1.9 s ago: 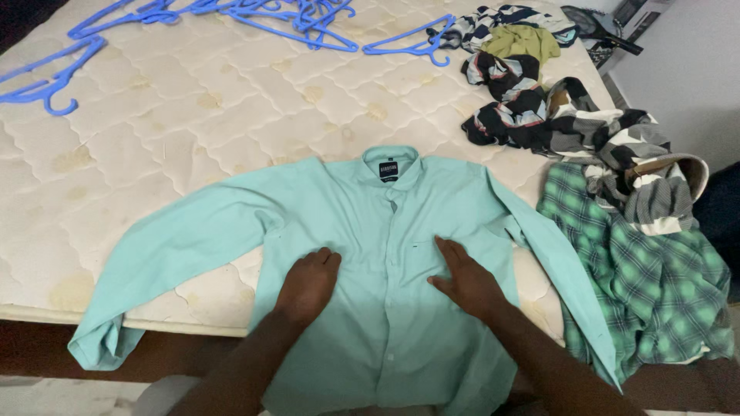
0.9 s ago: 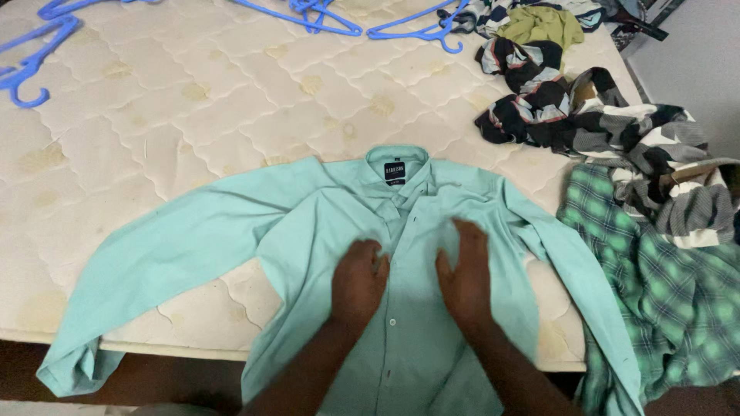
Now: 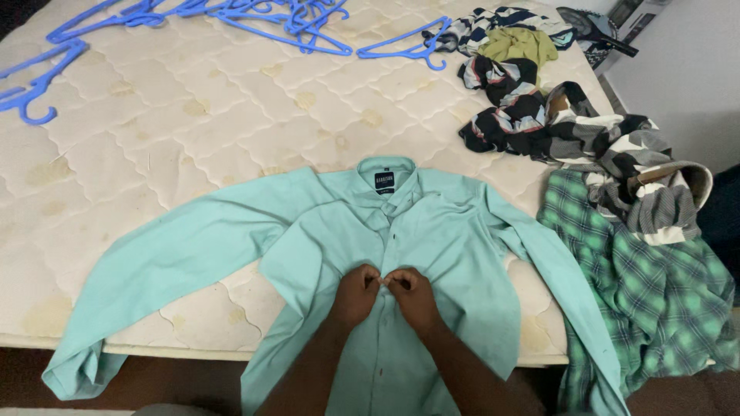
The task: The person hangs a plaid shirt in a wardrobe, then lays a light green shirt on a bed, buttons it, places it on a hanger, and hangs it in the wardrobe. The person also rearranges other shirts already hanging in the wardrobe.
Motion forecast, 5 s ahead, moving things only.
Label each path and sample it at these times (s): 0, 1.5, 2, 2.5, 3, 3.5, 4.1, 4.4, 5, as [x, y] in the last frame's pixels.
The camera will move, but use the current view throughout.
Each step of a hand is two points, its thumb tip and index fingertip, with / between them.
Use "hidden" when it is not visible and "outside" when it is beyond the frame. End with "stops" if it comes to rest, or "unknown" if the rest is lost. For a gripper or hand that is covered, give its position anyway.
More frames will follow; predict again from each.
light green shirt: [384, 289] [386, 290] [388, 289] [386, 288] [386, 288] [377, 295] [370, 253] [368, 239] [353, 230]
left hand: [377, 280]/[377, 279] [381, 320]/[375, 314] [387, 313]/[386, 314] [384, 313]/[380, 314] [381, 327]/[377, 315] [338, 301]/[329, 286] [276, 191]/[266, 172] [248, 154]/[248, 155] [343, 245]/[359, 231]
right hand: [387, 280]/[388, 282] [390, 320]/[391, 320] [399, 317]/[396, 319] [392, 313]/[390, 317] [392, 321]/[398, 317] [402, 294]/[417, 292] [368, 183]/[383, 177] [372, 152]/[381, 158] [325, 134]/[317, 121]

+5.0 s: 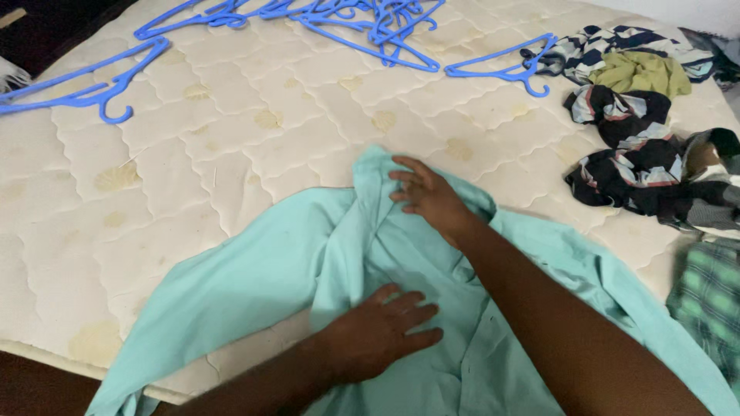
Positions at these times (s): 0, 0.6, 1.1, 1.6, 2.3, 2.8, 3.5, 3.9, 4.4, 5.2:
light green shirt: [422, 318] [405, 328] [403, 323] [405, 312] [408, 313] [426, 321] [436, 326] [442, 320] [431, 317] [431, 317]
blue plastic hanger: [88, 86] [88, 86] [88, 86] [88, 86] [88, 86] [88, 86] [88, 86] [88, 86] [88, 86] [45, 91]
left hand: [408, 344]/[433, 329] [313, 305]/[323, 293] [534, 248]/[556, 223] [553, 256]/[561, 213] [635, 277]/[641, 253] [453, 395]/[457, 376] outside [407, 395]/[397, 394] [236, 187]/[235, 182] [105, 155]/[103, 135]
right hand: [404, 182]/[395, 162] [464, 280]/[460, 236] [633, 211]/[637, 211] [572, 339]/[593, 280] outside outside/[471, 400] outside/[448, 410] [452, 380]/[453, 379] [389, 285]/[393, 287] [372, 273]/[376, 280]

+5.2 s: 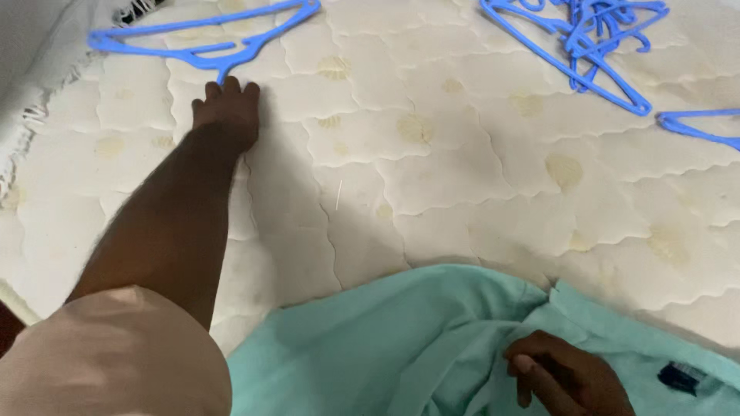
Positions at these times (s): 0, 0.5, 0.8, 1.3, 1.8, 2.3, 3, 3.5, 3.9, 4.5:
light green shirt: [497, 364] [497, 364] [497, 364] [497, 364] [497, 364] [514, 374] [513, 370] [520, 365] [534, 364] [529, 373]
blue plastic hanger: [210, 40] [705, 247] outside outside outside outside [670, 302] [676, 303] [662, 275] [660, 259]
left hand: [247, 121]/[248, 98] [544, 131]/[623, 80] outside outside outside [686, 290]/[690, 267] [678, 239]/[673, 234] [647, 352]/[654, 300] [680, 323]/[676, 316] [681, 352]/[680, 324]
right hand: [524, 356]/[522, 361] outside outside outside outside outside [655, 319]/[608, 317] outside outside outside

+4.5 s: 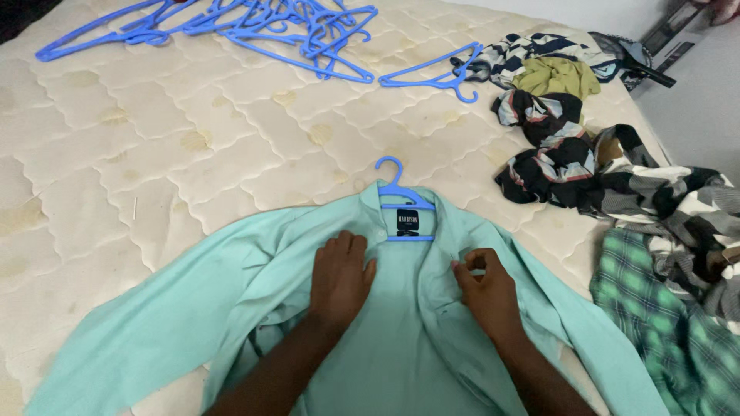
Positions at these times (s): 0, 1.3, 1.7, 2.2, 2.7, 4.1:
light green shirt: [393, 329] [394, 323] [395, 323] [394, 322] [393, 318] [384, 348]
left hand: [374, 263]/[366, 246] [384, 237]/[385, 236] [386, 236]/[386, 236] [395, 250]/[389, 242] [386, 239]/[384, 238] [354, 287]/[353, 285]
right hand: [456, 264]/[467, 261] [393, 240]/[392, 241] [400, 245]/[397, 246] [395, 245]/[394, 245] [395, 244]/[391, 247] [393, 288]/[401, 289]

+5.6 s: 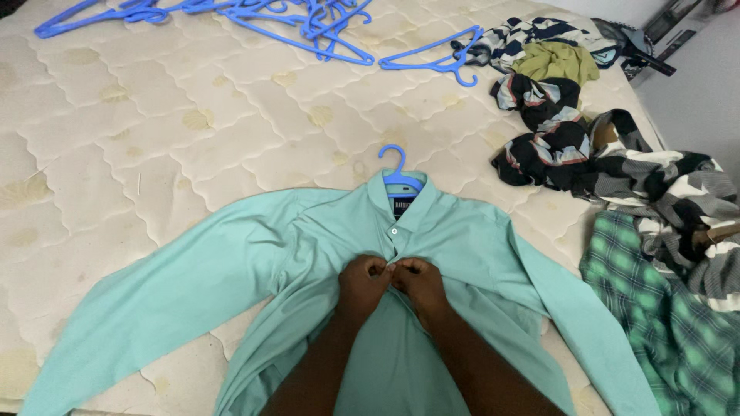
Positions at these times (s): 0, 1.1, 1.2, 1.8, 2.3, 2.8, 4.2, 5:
left hand: [392, 268]/[384, 266] [360, 283]/[356, 277] [357, 293]/[353, 288] [375, 290]/[370, 288] [389, 296]/[385, 298] [385, 294]/[382, 295] [386, 293]/[383, 297] [340, 210]/[335, 212]
right hand: [392, 267]/[392, 269] [412, 271]/[410, 270] [396, 300]/[411, 293] [400, 296]/[401, 297] [395, 299]/[396, 307] [389, 299]/[388, 302] [389, 297]/[390, 301] [471, 232]/[470, 235]

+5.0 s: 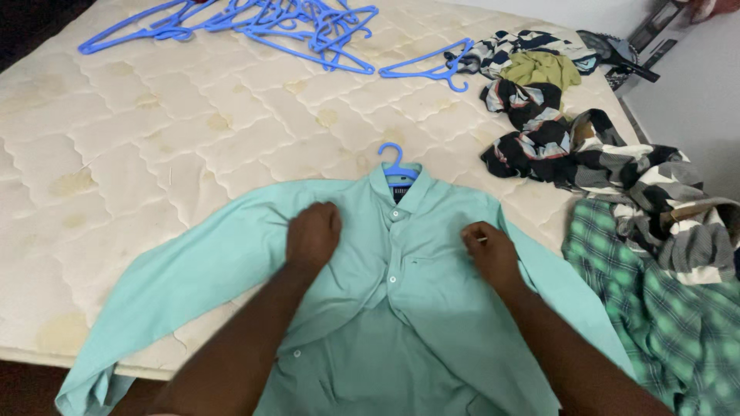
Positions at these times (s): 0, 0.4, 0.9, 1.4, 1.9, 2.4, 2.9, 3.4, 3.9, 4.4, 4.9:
light green shirt: [391, 300] [391, 290] [394, 248] [394, 249] [394, 263] [392, 267] [397, 264] [393, 270] stops
blue plastic hanger: [397, 180] [397, 180] [396, 136] [405, 139] stops
left hand: [337, 214]/[333, 217] [330, 206]/[325, 182] [336, 149]/[327, 137] [363, 307]/[357, 304] [320, 266]/[319, 250] [351, 280]/[347, 272] [391, 296]/[383, 297] [391, 270]/[387, 272] [388, 276]/[387, 278] stops
right hand: [466, 235]/[466, 237] [461, 222]/[474, 191] [469, 176]/[482, 165] [413, 287]/[413, 281] [438, 277]/[449, 257] [442, 274]/[450, 270] [408, 276]/[415, 282] [397, 268]/[398, 272] [396, 274]/[393, 274] [395, 280]/[395, 277] [392, 281]/[392, 281]

